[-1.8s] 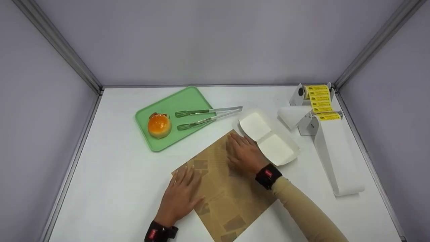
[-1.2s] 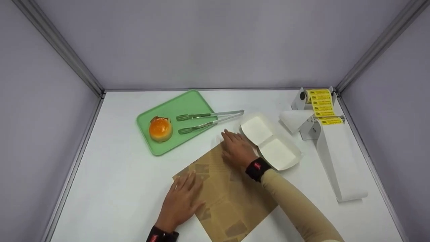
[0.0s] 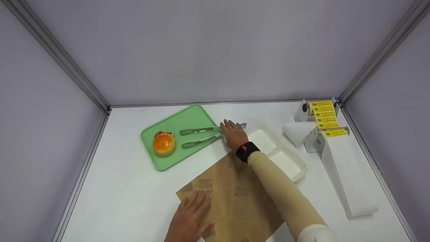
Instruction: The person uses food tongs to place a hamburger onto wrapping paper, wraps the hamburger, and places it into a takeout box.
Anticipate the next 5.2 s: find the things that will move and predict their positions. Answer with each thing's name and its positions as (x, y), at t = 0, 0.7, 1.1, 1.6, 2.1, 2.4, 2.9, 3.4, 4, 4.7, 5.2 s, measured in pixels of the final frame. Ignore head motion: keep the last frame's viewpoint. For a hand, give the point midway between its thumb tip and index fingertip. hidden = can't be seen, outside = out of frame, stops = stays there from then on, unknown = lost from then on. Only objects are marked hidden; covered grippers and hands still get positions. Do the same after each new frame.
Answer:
metal food tongs: (214, 133) (213, 134) (212, 133) (213, 134) (211, 141) (208, 143) (205, 146) (200, 146) (202, 146) (219, 147) (242, 150)
hamburger: (164, 144) (164, 144) (164, 144) (164, 144) (164, 144) (164, 144) (164, 144) (161, 143) (162, 144) (174, 140) (195, 140)
left hand: (213, 207) (210, 206) (208, 206) (208, 206) (207, 207) (207, 207) (206, 205) (206, 206) (205, 206) (202, 205) (204, 202)
right hand: (225, 130) (226, 131) (226, 132) (229, 133) (227, 140) (224, 142) (220, 143) (216, 143) (217, 146) (236, 146) (260, 151)

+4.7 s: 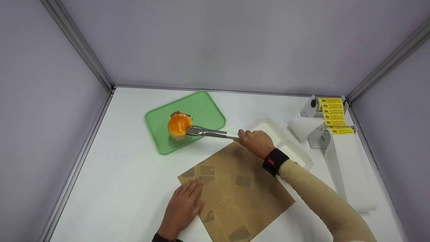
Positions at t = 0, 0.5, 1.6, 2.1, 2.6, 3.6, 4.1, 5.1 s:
metal food tongs: (225, 135) (247, 140) (289, 178) (291, 190) (291, 192) (300, 181) (291, 170) (248, 148)
hamburger: (179, 125) (201, 127) (237, 162) (237, 178) (238, 182) stops
right hand: (241, 136) (266, 142) (307, 180) (310, 191) (310, 191) (319, 183) (305, 174) (260, 152)

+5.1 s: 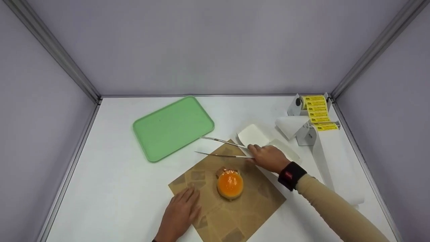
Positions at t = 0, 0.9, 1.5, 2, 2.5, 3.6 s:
metal food tongs: (236, 151) (212, 135) (205, 134) (203, 131) stops
right hand: (248, 153) (223, 136) (215, 134) (211, 127) (223, 123) (230, 120)

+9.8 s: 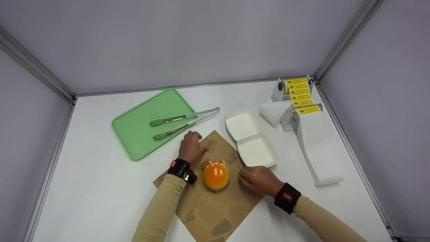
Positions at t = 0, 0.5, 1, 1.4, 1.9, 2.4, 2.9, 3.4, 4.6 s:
white clamshell takeout box: (250, 138) (251, 125) stops
left hand: (206, 143) (208, 139) (214, 137) (214, 145) (216, 164) (216, 171) (217, 175) stops
right hand: (241, 176) (242, 160) (225, 178) (223, 182) (222, 179) (224, 181) (231, 193) (235, 219) (230, 210)

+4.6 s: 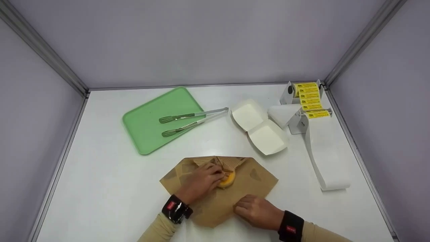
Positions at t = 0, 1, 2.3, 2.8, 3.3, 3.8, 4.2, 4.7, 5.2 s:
brown wrapping paper: (220, 190) (221, 182) (220, 178) (220, 178) (220, 177) (220, 176) stops
left hand: (224, 176) (221, 179) (219, 165) (212, 159) (219, 177) (220, 171) (221, 164) (226, 165) (229, 166)
right hand: (235, 209) (230, 176) (223, 180) (217, 180) (216, 176) (217, 171) (218, 171) (229, 167) (266, 164)

